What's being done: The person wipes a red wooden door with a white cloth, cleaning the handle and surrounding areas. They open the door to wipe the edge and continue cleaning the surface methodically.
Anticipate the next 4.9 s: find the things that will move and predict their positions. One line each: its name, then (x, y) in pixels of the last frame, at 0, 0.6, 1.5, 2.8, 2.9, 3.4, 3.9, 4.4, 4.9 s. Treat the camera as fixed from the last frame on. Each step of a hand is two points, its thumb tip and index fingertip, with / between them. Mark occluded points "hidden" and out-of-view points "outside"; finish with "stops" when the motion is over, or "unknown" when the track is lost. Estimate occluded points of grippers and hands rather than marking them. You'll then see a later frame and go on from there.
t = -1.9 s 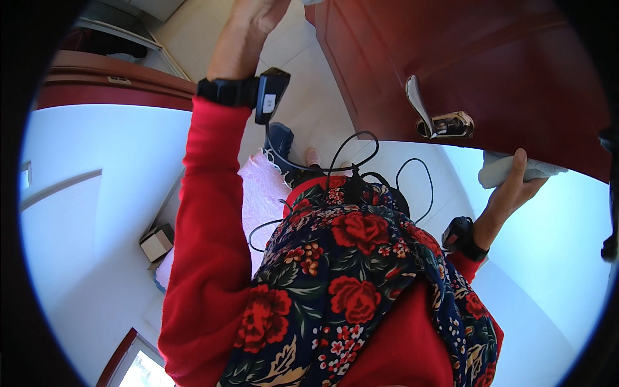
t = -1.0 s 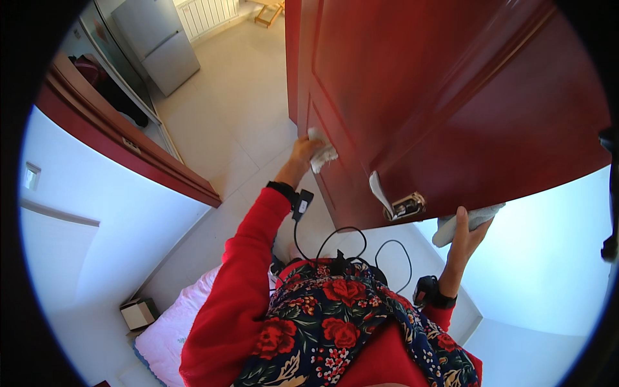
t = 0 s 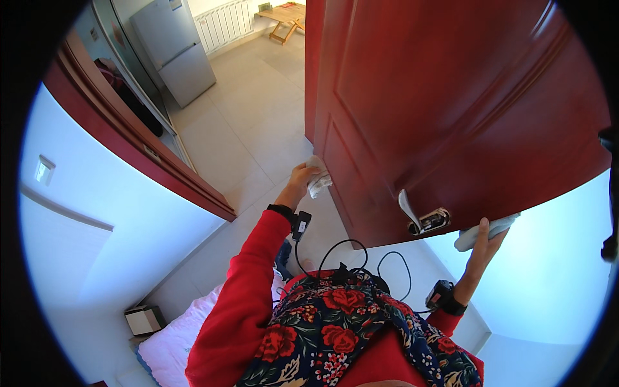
red wooden door: (421, 97) (417, 97) (410, 101) (420, 104) (421, 99) (422, 78) (439, 73) (447, 79) (443, 78)
small white cloth: (317, 177) (289, 182) (311, 144) (336, 145) (330, 145) (312, 133) (324, 112) (337, 86) (337, 21)
folded pale blue cloth: (484, 231) (487, 230) (488, 234) (485, 235) (485, 236) (486, 238) (480, 245) stops
left hand: (319, 169)/(320, 165) (285, 175)/(286, 172) (300, 142)/(310, 140) (332, 136)/(344, 136) (331, 136)/(336, 136) (312, 125)/(315, 124) (324, 105)/(328, 105) (337, 83)/(334, 81) (335, 17)/(333, 14)
right hand: (485, 216)/(508, 211) (490, 217)/(511, 213) (490, 219)/(508, 217) (489, 221)/(507, 221) (491, 221)/(509, 222) (493, 223)/(508, 223) (492, 229)/(505, 231) stops

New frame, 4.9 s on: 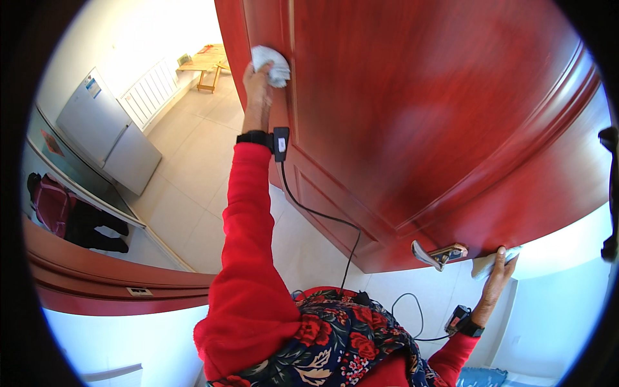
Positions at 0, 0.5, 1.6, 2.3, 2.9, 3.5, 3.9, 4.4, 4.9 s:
red wooden door: (411, 97) (414, 102) (413, 108) (408, 113) (420, 106) (413, 95) (421, 61) (428, 52) (428, 63)
small white cloth: (272, 66) (277, 124) (356, 65) (333, 162) (408, 19) (387, 186) (360, 88) outside (500, 140)
left hand: (269, 62)/(265, 58) (273, 116)/(275, 117) (344, 80)/(361, 63) (327, 160)/(334, 146) (398, 36)/(409, 8) (375, 194)/(390, 192) (352, 102)/(360, 79) unknown

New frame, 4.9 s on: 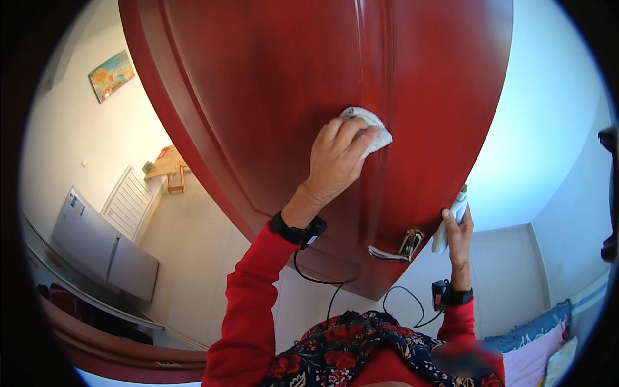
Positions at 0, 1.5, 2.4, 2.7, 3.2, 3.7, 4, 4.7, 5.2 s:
red wooden door: (305, 102) (334, 163) (332, 159) (337, 162) (330, 171) (326, 175) (325, 173) (329, 175) (330, 166)
small white cloth: (369, 131) (328, 256) (261, 226) (260, 219) (293, 233) (339, 248) (357, 255) (294, 249) (256, 219)
folded pale blue cloth: (451, 220) (452, 221) (455, 232) stops
left hand: (362, 144)/(377, 130) (323, 250)/(322, 252) (259, 224)/(258, 223) (258, 217)/(256, 215) (291, 237)/(285, 228) (334, 253)/(336, 240) (356, 258)/(358, 246) (292, 245)/(292, 243) (254, 216)/(252, 212)
right hand: (445, 210)/(454, 193) (446, 209)/(455, 195) (452, 215)/(461, 204) (457, 217)/(465, 207) (462, 216)/(470, 207) (461, 213)/(467, 205) (459, 210)/(464, 203) (459, 211)/(463, 202) (462, 215)/(469, 208)

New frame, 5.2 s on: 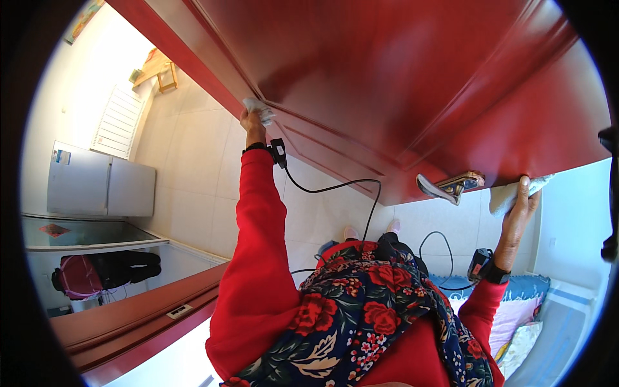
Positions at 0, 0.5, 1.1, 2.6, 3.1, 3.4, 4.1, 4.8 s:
red wooden door: (368, 53) (371, 54) (363, 60) (372, 18) outside outside (388, 21) outside
small white cloth: (258, 111) (281, 117) (338, 142) (380, 136) outside hidden hidden (402, 148)
folded pale blue cloth: (515, 193) (514, 197) (512, 190) (512, 178) (508, 175) stops
left hand: (256, 108)/(253, 103) (280, 118)/(272, 108) (336, 144)/(335, 131) (375, 137)/(372, 117) outside unknown
right hand: (525, 178)/(529, 168) (528, 182)/(530, 172) (520, 173)/(524, 160) (509, 169)/(512, 139) (502, 168)/(507, 141) (496, 168)/(505, 137) stops

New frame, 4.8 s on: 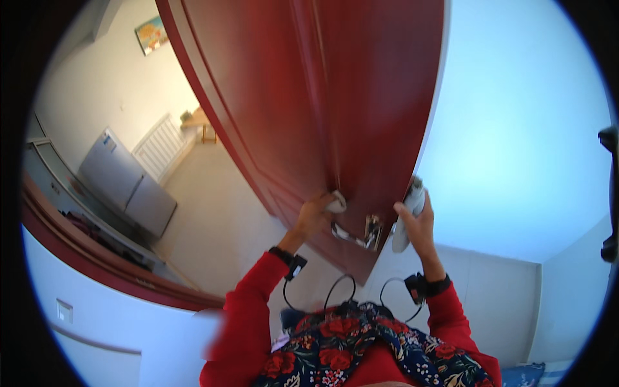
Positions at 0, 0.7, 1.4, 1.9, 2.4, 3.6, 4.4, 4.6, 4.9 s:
red wooden door: (300, 97) (299, 92) (310, 125) (308, 118) (322, 114) (298, 65) (298, 71) (299, 82) (303, 99)
small white cloth: (335, 202) (348, 208) (364, 214) (356, 153) hidden (371, 231) (348, 243) stops
folded pale blue cloth: (409, 213) (409, 214) (409, 214) (409, 213) (409, 213) (407, 216) hidden outside (388, 27)
left hand: (328, 210)/(334, 198) outside (352, 217)/(367, 211) (339, 160)/(355, 144) outside (366, 233)/(368, 218) (349, 242)/(351, 231) stops

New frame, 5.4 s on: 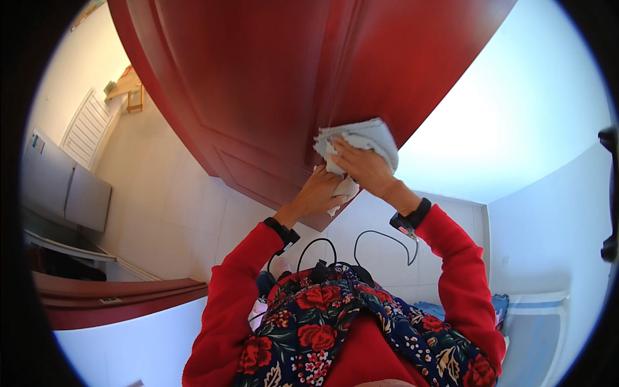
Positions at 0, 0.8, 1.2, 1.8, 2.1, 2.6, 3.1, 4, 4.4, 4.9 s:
red wooden door: (276, 63) (275, 84) (278, 82) (281, 21) (279, 11) outside (276, 6) (272, 33) (271, 15) outside
small white cloth: (343, 192) (340, 196) (340, 198) (334, 198) (335, 199) (334, 197) (334, 196) (333, 198) stops
folded pale blue cloth: (356, 147) (511, 21) (391, 124) (440, 13) hidden hidden outside (456, 71) (444, 70) (429, 69)
left hand: (342, 200)/(343, 183) (340, 202)/(343, 189) (339, 203)/(344, 188) (333, 204)/(335, 189) (335, 204)/(338, 188) (333, 202)/(334, 189) (334, 203)/(336, 187) (332, 202)/(341, 185) (328, 203)/(334, 186) (327, 202)/(330, 184)
right hand: (348, 164)/(332, 153) outside (385, 136)/(360, 125) (429, 37)/(401, 7) unknown

